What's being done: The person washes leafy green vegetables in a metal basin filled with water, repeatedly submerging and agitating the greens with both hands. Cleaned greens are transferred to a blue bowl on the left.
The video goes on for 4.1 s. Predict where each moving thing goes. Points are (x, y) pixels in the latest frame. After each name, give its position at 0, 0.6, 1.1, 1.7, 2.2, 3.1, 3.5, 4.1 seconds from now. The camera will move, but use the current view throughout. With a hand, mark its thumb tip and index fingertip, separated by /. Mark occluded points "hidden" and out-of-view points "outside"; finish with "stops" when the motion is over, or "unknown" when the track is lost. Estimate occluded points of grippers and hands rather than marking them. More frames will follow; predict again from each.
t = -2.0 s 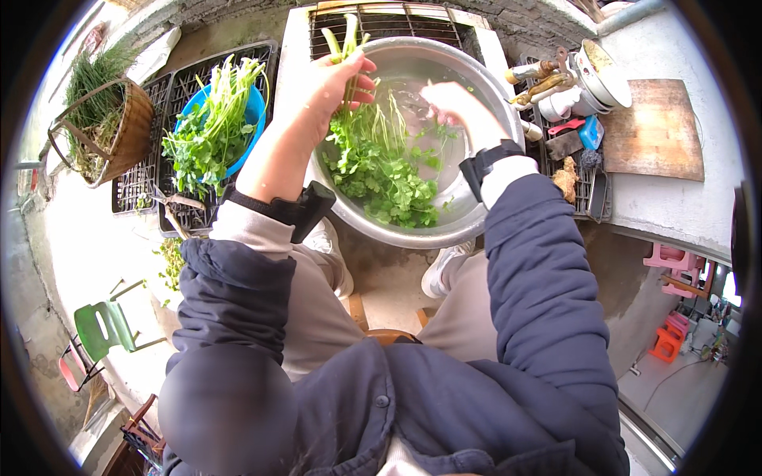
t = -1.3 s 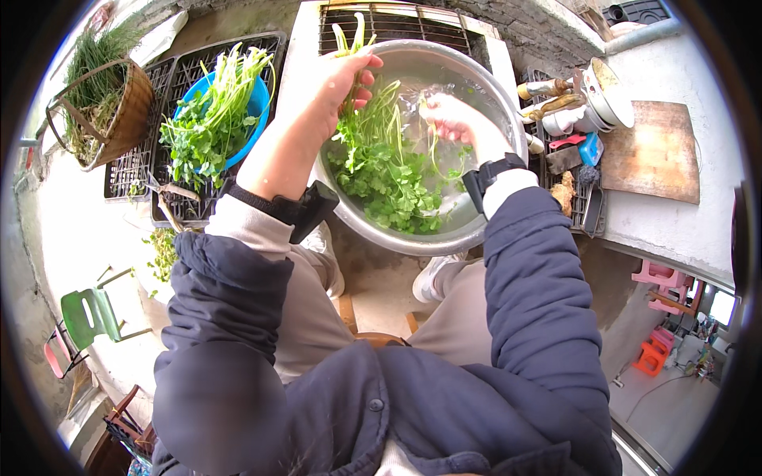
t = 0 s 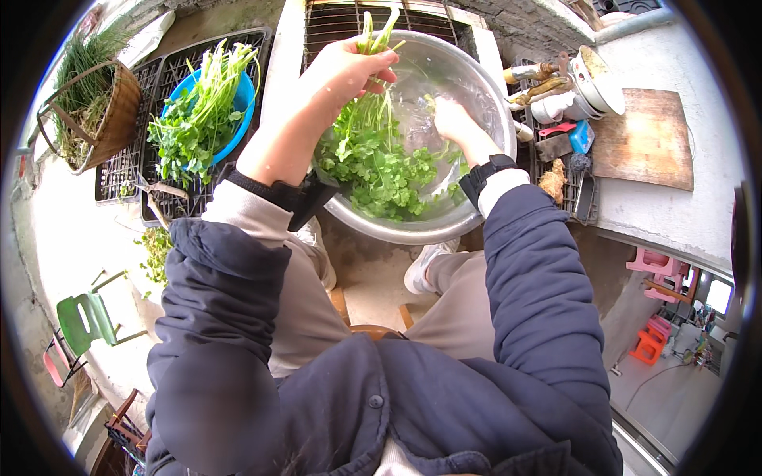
bunch of leafy greens: (363, 105) (358, 102) (371, 102) (413, 108) (333, 100) (326, 80) (327, 91) (358, 64)
left hand: (395, 55)/(394, 60) (392, 45)/(391, 50) (404, 41)/(402, 52) (455, 77)/(452, 69) (343, 35)/(347, 46) (326, 8)/(337, 17) (363, 27)/(361, 42) outside
right hand: (432, 109)/(432, 105) (419, 95)/(420, 89) (459, 72)/(447, 80) (454, 33)/(436, 42) (449, 134)/(456, 138) (432, 104)/(432, 101) (412, 63)/(410, 57) (366, 86)/(365, 80)

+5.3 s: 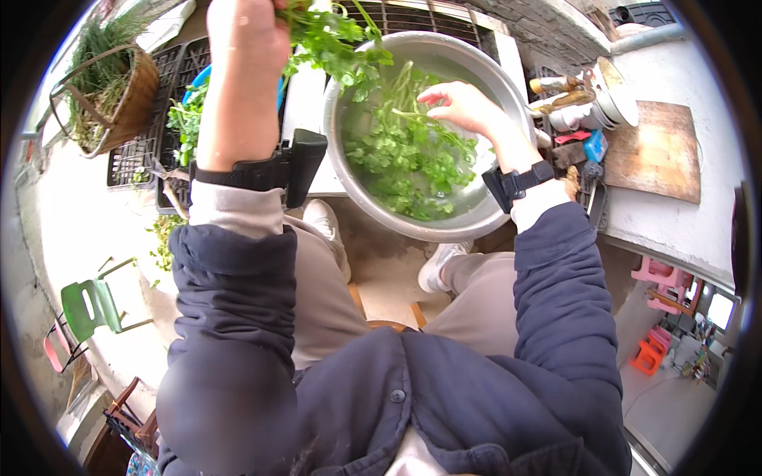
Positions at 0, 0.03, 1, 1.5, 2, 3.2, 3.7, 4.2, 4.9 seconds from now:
bunch of leafy greens: (327, 38) (305, 32) (234, 94) hidden hidden hidden hidden hidden hidden
left hand: outside outside (408, 145)/(401, 133) (384, 143)/(376, 135) (422, 146)/(417, 141) (428, 115)/(417, 120) (424, 101)/(405, 88) (422, 95)/(410, 86) (429, 16)/(437, 22)
right hand: (432, 113)/(422, 100) (425, 117)/(417, 102) (460, 128)/(453, 118) (456, 107)/(455, 110) (473, 109)/(468, 105) (443, 130)/(453, 137) (466, 67)/(462, 65) (453, 79)/(455, 76) (459, 21)/(457, 11)

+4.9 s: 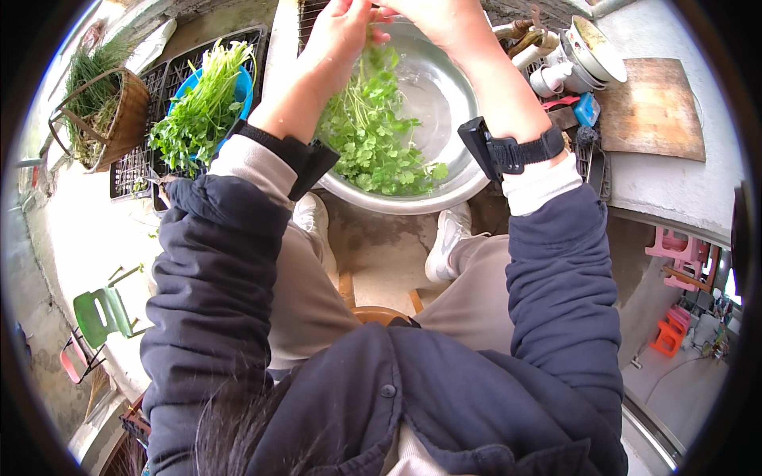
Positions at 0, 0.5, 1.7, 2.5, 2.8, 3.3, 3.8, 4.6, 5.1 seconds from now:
bunch of leafy greens: (377, 62) (321, 105) (379, 120) (372, 111) (374, 117) (366, 144) (340, 103) (375, 56) (375, 36)
left hand: outside (311, 47)/(331, 71) (384, 114)/(375, 110) (393, 82)/(389, 88) (391, 99)/(379, 112) (362, 134)/(357, 135) (378, 44)/(369, 54) outside outside
right hand: outside (371, 92)/(378, 94) (414, 77)/(421, 80) (400, 68)/(404, 75) (409, 80)/(411, 81) (432, 43)/(437, 34) (405, 55)/(408, 51) outside (373, 82)/(370, 70)

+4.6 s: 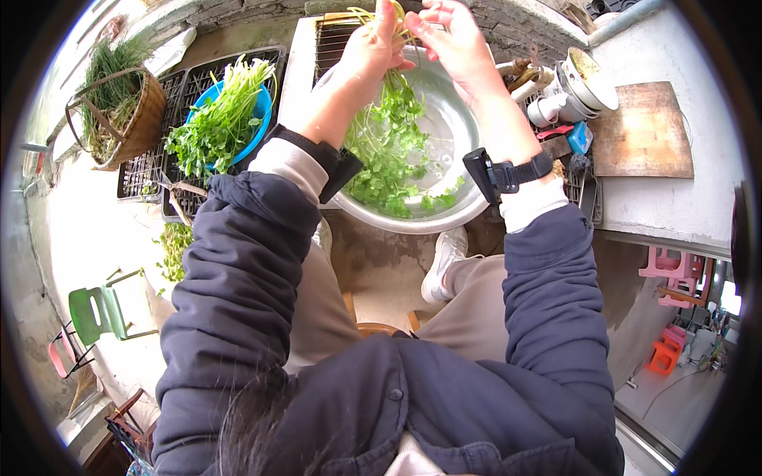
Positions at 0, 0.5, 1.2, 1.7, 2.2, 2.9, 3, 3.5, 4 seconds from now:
bunch of leafy greens: (396, 89) (396, 70) (226, 100) (232, 109) (232, 109) hidden hidden hidden hidden
loose pile of leafy greens: (381, 169) (381, 169) (381, 169) (381, 169) (381, 169) (413, 149) (417, 154) (419, 155) (419, 165)
left hand: (392, 10)/(406, 32) outside/(382, 5) (248, 76)/(211, 61) (253, 96)/(212, 66) (375, 96)/(350, 106) (379, 111)/(383, 114) (379, 123)/(378, 125) (386, 97)/(385, 100) (377, 111)/(376, 116)
right hand: (410, 21)/(413, 14) (386, 111)/(383, 99) (405, 111)/(406, 105) (419, 76)/(417, 83) (409, 101)/(415, 105) (424, 103)/(425, 100) (423, 106)/(424, 98) (437, 89)/(433, 87) (420, 108)/(428, 108)

